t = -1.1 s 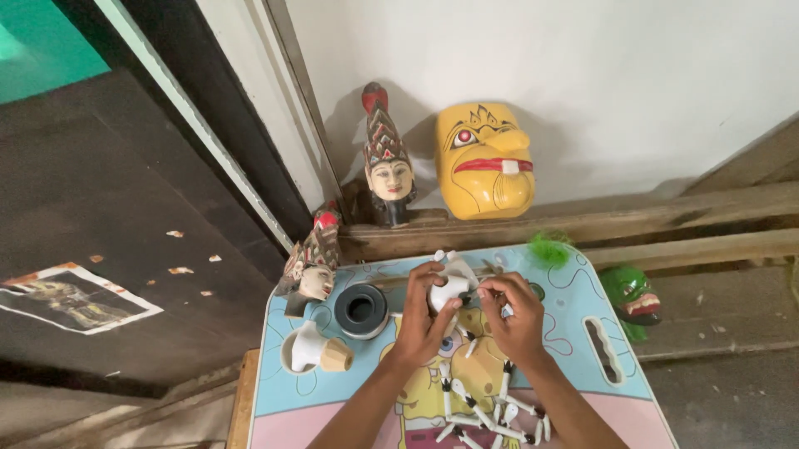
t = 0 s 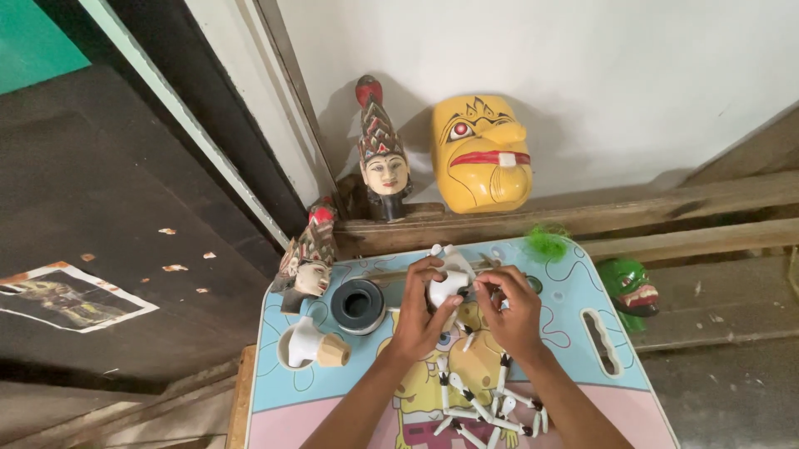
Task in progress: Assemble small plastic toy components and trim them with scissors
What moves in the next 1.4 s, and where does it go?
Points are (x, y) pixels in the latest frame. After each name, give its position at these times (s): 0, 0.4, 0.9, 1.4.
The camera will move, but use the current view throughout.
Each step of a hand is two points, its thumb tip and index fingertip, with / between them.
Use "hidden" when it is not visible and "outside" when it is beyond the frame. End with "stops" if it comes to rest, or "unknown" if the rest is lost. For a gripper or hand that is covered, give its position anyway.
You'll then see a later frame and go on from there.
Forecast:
left hand: (458, 295)/(443, 282) (458, 296)/(442, 281) (463, 298)/(445, 285) (470, 310)/(445, 286)

